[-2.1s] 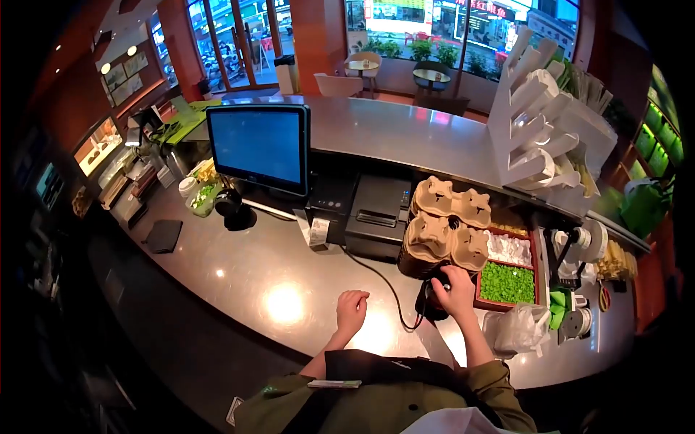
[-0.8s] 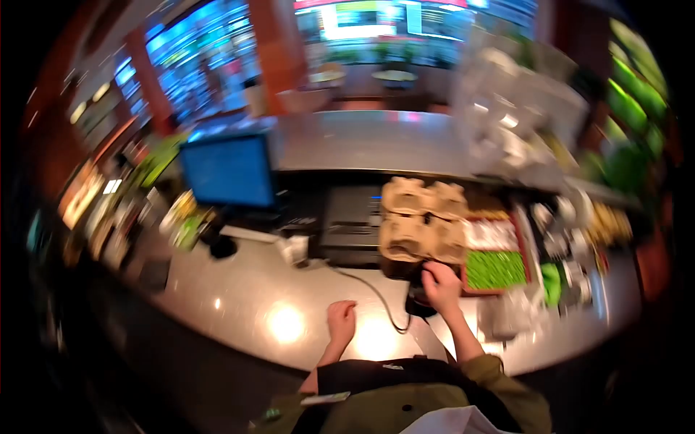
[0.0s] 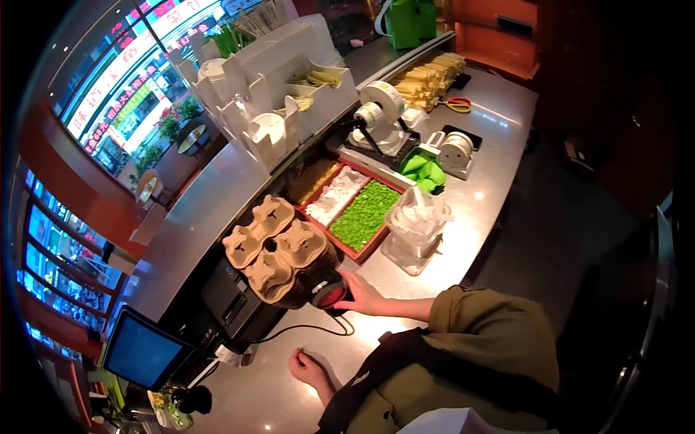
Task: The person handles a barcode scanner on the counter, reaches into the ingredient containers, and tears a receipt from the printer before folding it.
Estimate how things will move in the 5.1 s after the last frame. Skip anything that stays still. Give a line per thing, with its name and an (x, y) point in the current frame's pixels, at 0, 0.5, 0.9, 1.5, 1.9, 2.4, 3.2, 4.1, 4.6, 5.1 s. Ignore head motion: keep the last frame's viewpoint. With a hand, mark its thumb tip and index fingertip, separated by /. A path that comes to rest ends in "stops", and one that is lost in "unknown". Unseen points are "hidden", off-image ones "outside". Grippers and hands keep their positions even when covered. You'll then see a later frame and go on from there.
left hand: (300, 354)/(299, 350) (299, 356)/(297, 352) (292, 361)/(284, 356) unknown
right hand: (335, 307)/(339, 269) (332, 316)/(328, 292) (337, 305)/(336, 276) (345, 296)/(343, 273) (345, 293)/(345, 273) (345, 294)/(343, 276) (345, 297)/(340, 281) (344, 296)/(340, 280) (343, 298)/(339, 284) (346, 298)/(342, 280)

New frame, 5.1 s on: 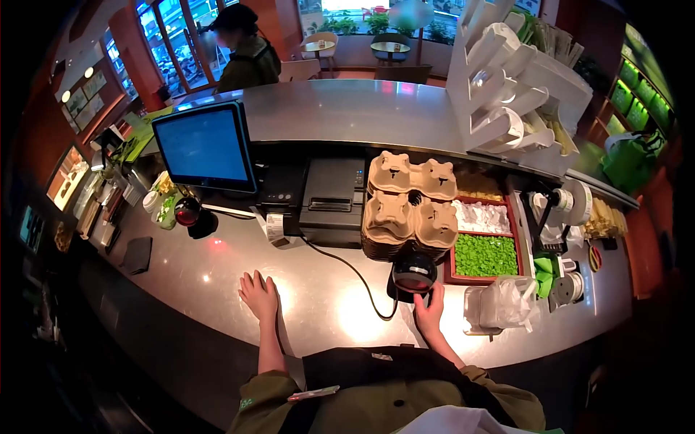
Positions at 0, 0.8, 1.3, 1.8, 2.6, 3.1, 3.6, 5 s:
black round barcode scanner: (414, 275) (414, 273) (413, 275) (413, 273) (412, 275) (415, 274) (415, 276) (400, 300)
left hand: (268, 280)/(256, 272) (268, 280)/(256, 273) (232, 276)/(235, 274) (166, 259)/(175, 269) (221, 241)/(215, 255) (319, 281)/(313, 288) (327, 282)/(331, 279) (414, 293)/(410, 281)
right hand: (416, 295)/(430, 281) (415, 291)/(428, 275) (416, 292)/(427, 276) (418, 291)/(428, 279) (414, 292)/(428, 276) (415, 291)/(425, 277) (417, 290)/(425, 276) (397, 308)/(403, 293)

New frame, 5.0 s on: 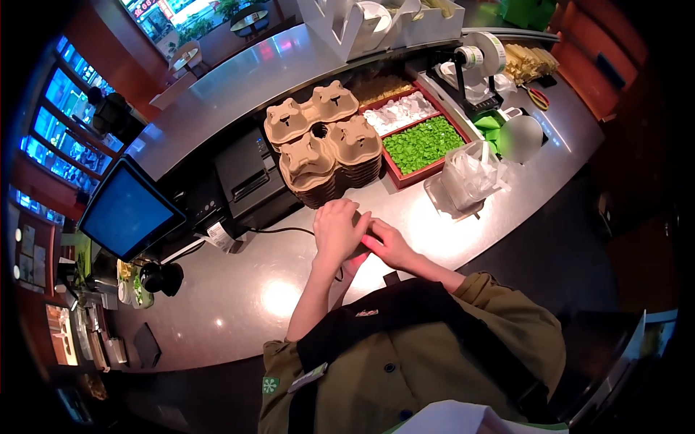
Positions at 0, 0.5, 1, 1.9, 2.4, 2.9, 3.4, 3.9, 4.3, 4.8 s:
black round barcode scanner: (359, 230) (343, 222) (342, 236) (342, 237) (360, 214) (354, 212) (337, 226) (332, 220) (331, 221) (334, 228)
left hand: (367, 216)/(356, 207) (346, 226)/(333, 202) (322, 226)/(330, 219) (330, 225)/(320, 217) (347, 206)/(343, 197) (336, 182)/(338, 174) (386, 187)/(374, 193) (381, 174)/(371, 186) (379, 172)/(369, 183) (377, 188)/(370, 195)
right hand: (364, 239)/(361, 221) (343, 256)/(347, 205) (359, 229)/(358, 216) (359, 242)/(369, 215) (362, 235)/(361, 198) (371, 196)/(356, 175) (332, 219)/(329, 198) (330, 215)/(329, 194) (331, 214)/(330, 194) (331, 221)/(332, 203)

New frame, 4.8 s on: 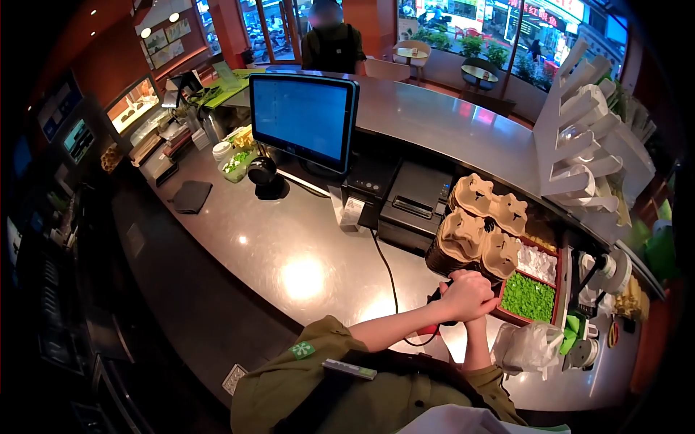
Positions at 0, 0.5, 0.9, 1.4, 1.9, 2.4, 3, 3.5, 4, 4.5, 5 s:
black round barcode scanner: (441, 297) (426, 314) (425, 311) (433, 300) (443, 298) (445, 295) (442, 296) (439, 301) (454, 304) stops
left hand: (494, 302)/(484, 302) (481, 316)/(472, 314) (477, 320)/(470, 319) (487, 307)/(479, 307) (502, 302)/(490, 300) (507, 296)/(493, 296) (504, 293)/(491, 295) (490, 297)/(480, 294) (497, 327)/(501, 316) (531, 356)/(524, 337) (510, 346)/(518, 350)
right hand: (442, 290)/(455, 280) (432, 293)/(445, 286) (428, 295)/(440, 288) (435, 289)/(448, 283) (444, 290)/(456, 280) (442, 299)/(450, 277) (438, 299)/(449, 280) (434, 298)/(449, 281) (427, 289)/(442, 271) (384, 223)/(388, 220) (496, 169)/(501, 163)

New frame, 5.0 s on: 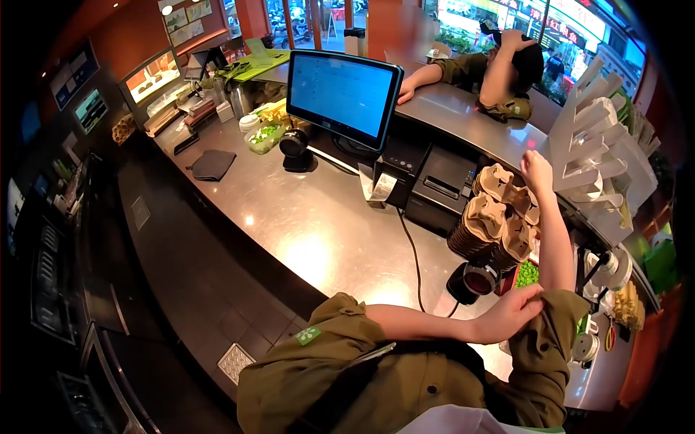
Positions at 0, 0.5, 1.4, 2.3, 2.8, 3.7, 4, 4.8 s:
left hand: (540, 302)/(546, 306) (522, 348)/(544, 322) (521, 330)/(528, 301) (511, 217)/(520, 218) (486, 136)/(478, 125) (484, 134)/(477, 124) (478, 135)/(475, 132) (489, 218)/(490, 197)
right hand: (518, 160)/(522, 156) (526, 170)/(529, 171) (555, 155)/(551, 156) (502, 153)/(516, 148) (505, 149)/(514, 142) (517, 147)/(518, 150) (515, 155)/(515, 154) (518, 233)/(531, 224)

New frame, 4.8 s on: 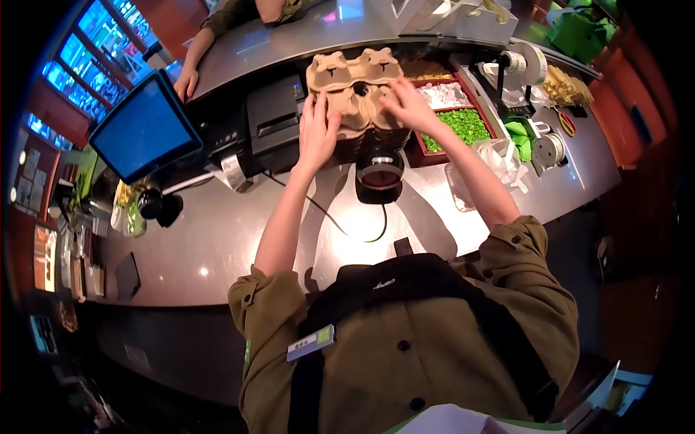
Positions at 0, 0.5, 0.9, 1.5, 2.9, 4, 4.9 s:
black round barcode scanner: (379, 176) (377, 171) (411, 172) stops
white printed receipt strip: (232, 171) (232, 171) (232, 171) (237, 169) (233, 211) (232, 199) (224, 204)
left hand: (336, 115)/(322, 95) (267, 221)/(254, 215) (236, 191)/(237, 186) (237, 186)/(239, 182) (152, 242)/(152, 234) (55, 256)/(49, 249) (247, 237)/(255, 236)
right hand: (382, 102)/(392, 82) (376, 178)/(378, 140) (407, 195)/(434, 162) (407, 231)/(415, 205) (259, 241)/(257, 235) (260, 240)/(258, 242) (257, 244)/(254, 245)

